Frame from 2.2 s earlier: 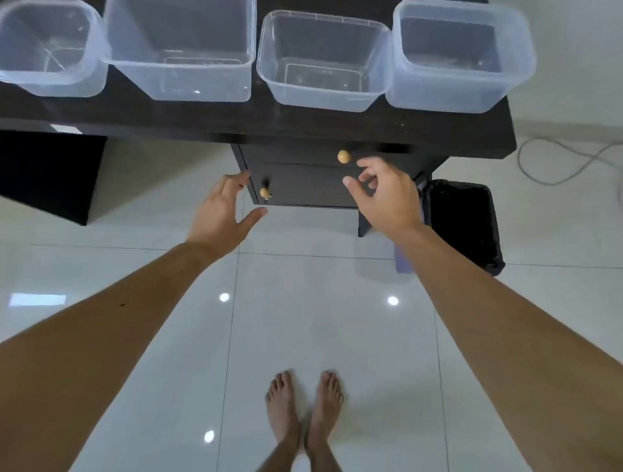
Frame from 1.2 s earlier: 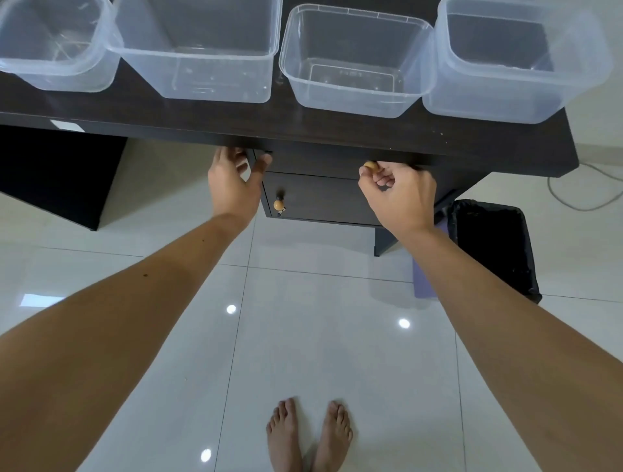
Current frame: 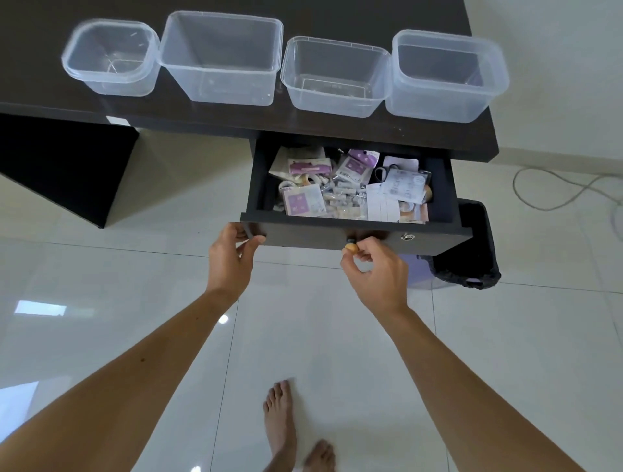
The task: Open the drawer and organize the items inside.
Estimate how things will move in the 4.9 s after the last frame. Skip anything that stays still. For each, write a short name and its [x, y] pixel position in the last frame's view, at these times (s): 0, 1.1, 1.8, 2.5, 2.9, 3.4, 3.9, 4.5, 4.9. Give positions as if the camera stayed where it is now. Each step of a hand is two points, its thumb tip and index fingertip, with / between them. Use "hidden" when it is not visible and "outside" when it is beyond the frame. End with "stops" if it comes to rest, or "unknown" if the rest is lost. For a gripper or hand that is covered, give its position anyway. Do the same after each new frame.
black drawer with wooden knob: [352, 197] [352, 218] stops
small packet with purple header: [356, 166] [356, 166] [356, 166] [361, 184] [361, 189] [369, 176] [360, 183] [336, 179] [319, 189]
bunch of clear plastic wrappers: [308, 163] [308, 163] [308, 163] [308, 192] [310, 191] [311, 196] [321, 193] [316, 194] [306, 201]
white barcode packet: [405, 185] [405, 185] [405, 185] [405, 185] [405, 185] [405, 185] [405, 185] [405, 185] [399, 202]
left hand: [257, 236]/[252, 231] [250, 277]/[248, 273] [248, 282]/[230, 260] [315, 212]/[312, 191] [305, 202]/[290, 175] [313, 207]/[284, 179] [313, 204]/[299, 198] [320, 213]/[314, 210] [305, 213]/[294, 197]
right hand: [351, 251]/[359, 259] [349, 292]/[359, 302] [368, 298]/[373, 299] [358, 205]/[370, 202] [349, 222]/[369, 198] [373, 210]/[375, 213] [353, 212]/[350, 197] [329, 207]/[339, 195] [381, 216]/[382, 204]

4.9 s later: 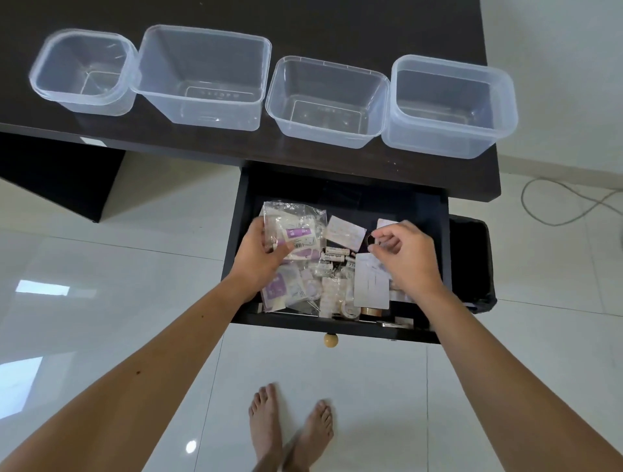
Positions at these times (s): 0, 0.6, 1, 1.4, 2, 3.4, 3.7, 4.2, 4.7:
bunch of clear plastic wrappers: [293, 229] [295, 229] [295, 227] [294, 236] [291, 242] [280, 217] [264, 218] [270, 221] [291, 229]
white barcode packet: [390, 264] [376, 268] [327, 244] [305, 247] [299, 250] [279, 220] [265, 220] [270, 223] [294, 227]
clear plastic sleeve: hidden hidden hidden hidden [344, 210] [286, 248] [273, 250] [277, 254] [299, 259]
packet with purple square card: [283, 288] [283, 288] [283, 288] [283, 288] [283, 288] [283, 288] [276, 290] [303, 271] [355, 221]
left hand: [291, 243]/[280, 224] [291, 241]/[282, 222] [298, 242]/[289, 223] [298, 248]/[282, 227] [288, 246]/[276, 229] [272, 222]/[263, 207] [261, 224]/[251, 211] [265, 228]/[256, 215] [291, 236]/[279, 223]
right hand: [371, 249]/[372, 237] [380, 251]/[383, 249] [338, 233]/[348, 233] [322, 242]/[336, 240] [342, 230]/[347, 220] [312, 267]/[318, 254] [290, 286]/[306, 263] [327, 269]/[330, 269] [387, 244]/[379, 237]

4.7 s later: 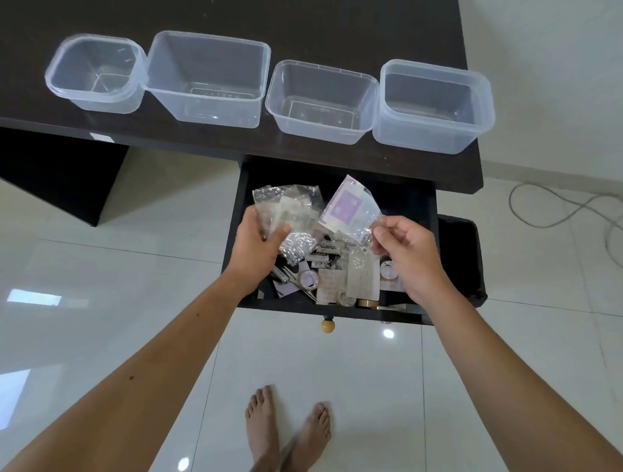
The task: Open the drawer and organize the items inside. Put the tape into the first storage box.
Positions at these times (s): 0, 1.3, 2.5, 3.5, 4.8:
bunch of clear plastic wrappers: [289, 218] [292, 222] [295, 228] [357, 243] [474, 262]
packet with purple square card: [349, 210] [281, 213] [280, 214] [351, 217] [501, 240]
white backing card: [363, 273] [364, 276] [308, 232] [380, 243] [519, 254]
small clear and purple wrapper: hidden hidden [355, 271] [388, 251] [513, 274]
left hand: [289, 225]/[278, 213] [293, 231]/[282, 215] [300, 238]/[285, 219] [362, 254]/[356, 229] [507, 261]/[491, 239]
right hand: [379, 233]/[372, 226] [353, 280]/[362, 241] [351, 264]/[348, 244] [389, 238]/[404, 228] [516, 265]/[526, 253]

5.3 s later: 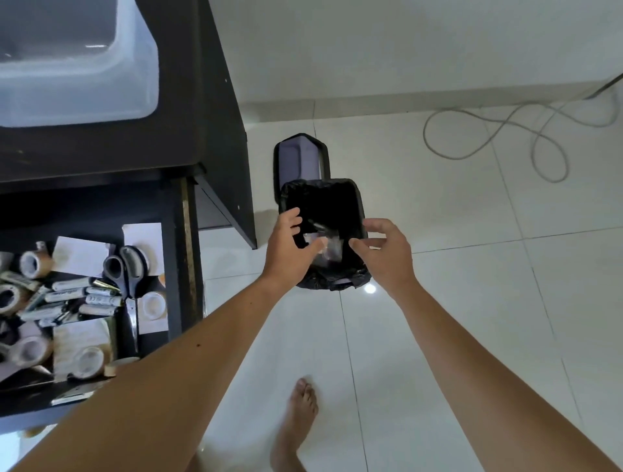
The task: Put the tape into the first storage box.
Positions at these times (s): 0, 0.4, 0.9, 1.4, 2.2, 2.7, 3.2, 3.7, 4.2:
tape roll with white core: [8, 299] [8, 299] hidden hidden hidden [8, 299] outside outside outside
tape roll with white core: [88, 362] [88, 362] [88, 362] [88, 362] [88, 362] [82, 357] [29, 300] [28, 251] [36, 261]
left hand: [326, 240]/[298, 210] [300, 244]/[285, 201] outside [23, 334]/[30, 304] [33, 313]/[42, 292] [10, 315]/[8, 277] [1, 307]/outside outside [7, 350]/[1, 328]
right hand: [353, 241]/[365, 224] [321, 240]/[333, 213] [102, 275]/[103, 243] [66, 333]/[67, 311] [72, 326]/[72, 305] [83, 352]/[76, 345] [45, 290]/[14, 287] [36, 271]/[14, 247] [39, 286]/[27, 266]

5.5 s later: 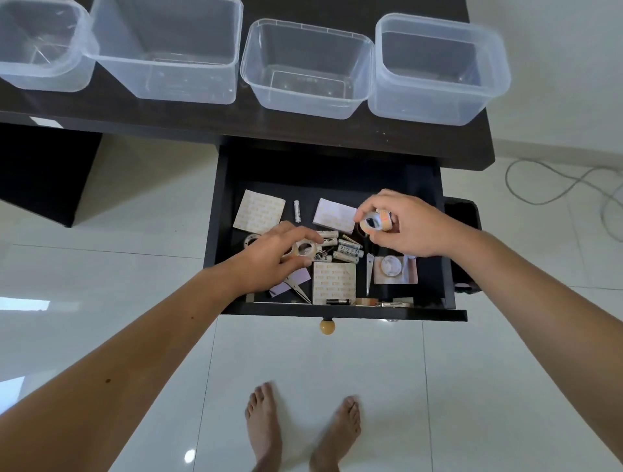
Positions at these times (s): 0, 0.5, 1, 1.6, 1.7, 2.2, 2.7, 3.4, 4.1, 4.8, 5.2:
tape roll with white core: hidden [301, 256] [264, 249] [334, 268] [334, 268] [335, 269] [335, 269] [288, 253] [206, 231] [154, 253] [154, 259]
tape roll with white core: [386, 220] hidden hidden [422, 223] [425, 219] [423, 226] [410, 230] [377, 235] [340, 239] [260, 239] hidden
yellowish tape roll: [371, 222] hidden hidden [405, 233] [406, 230] [410, 237] hidden hidden [323, 253] hidden hidden
pale tape roll: [306, 249] [308, 253] hidden hidden hidden hidden [343, 269] [296, 255] [219, 234] [168, 251] [167, 258]
orange tape roll: hidden hidden hidden [413, 228] [415, 225] [416, 232] hidden hidden [331, 245] hidden hidden
white tape roll: [391, 266] [393, 267] [392, 266] [412, 252] [413, 251] [410, 250] [410, 252] [406, 253] hidden hidden hidden
copper orange tape roll: [366, 302] [366, 302] [366, 302] [366, 302] [366, 302] [367, 301] [358, 273] [305, 255] [230, 235] [178, 249] [175, 256]
left hand: [308, 258]/[321, 239] [326, 267]/[319, 256] [290, 276]/[283, 259] [348, 296]/[361, 276] [355, 301]/[373, 284] [360, 299]/[385, 292] [353, 283]/[360, 260] [322, 271]/[316, 256] [252, 256]/[253, 229] [201, 260]/[199, 244] [200, 269]/[196, 253]
right hand: [371, 237]/[355, 223] [389, 271]/[386, 263] [394, 287]/[378, 267] [407, 245]/[387, 232] [406, 250]/[392, 230] [404, 256]/[393, 238] [399, 251]/[390, 250] [416, 266]/[393, 252] [330, 263]/[305, 251] [252, 255]/[239, 243] [245, 257]/[244, 232]

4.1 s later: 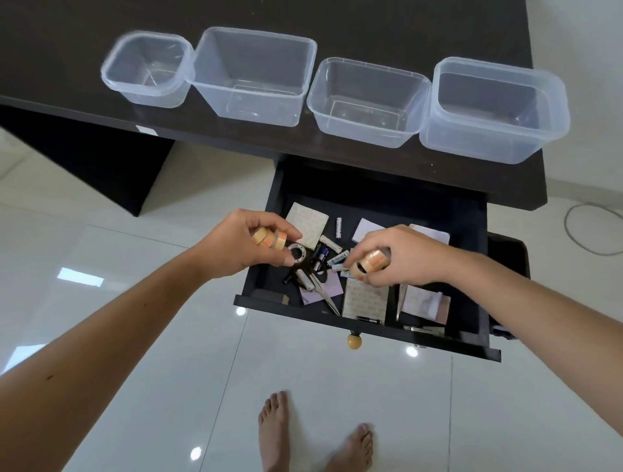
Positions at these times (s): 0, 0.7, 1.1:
tape roll with white core: [260, 235] [213, 247] [212, 252]
tape roll with white core: [378, 259] [303, 248] hidden
pale tape roll: [270, 238] [224, 247] [222, 253]
copper orange tape roll: [279, 240] [233, 247] [230, 253]
left hand: [296, 262]/[299, 238] [251, 259]/[251, 245] [249, 267]/[247, 252]
right hand: [365, 280]/[343, 266] [292, 263]/[283, 250] [286, 263]/[288, 240]

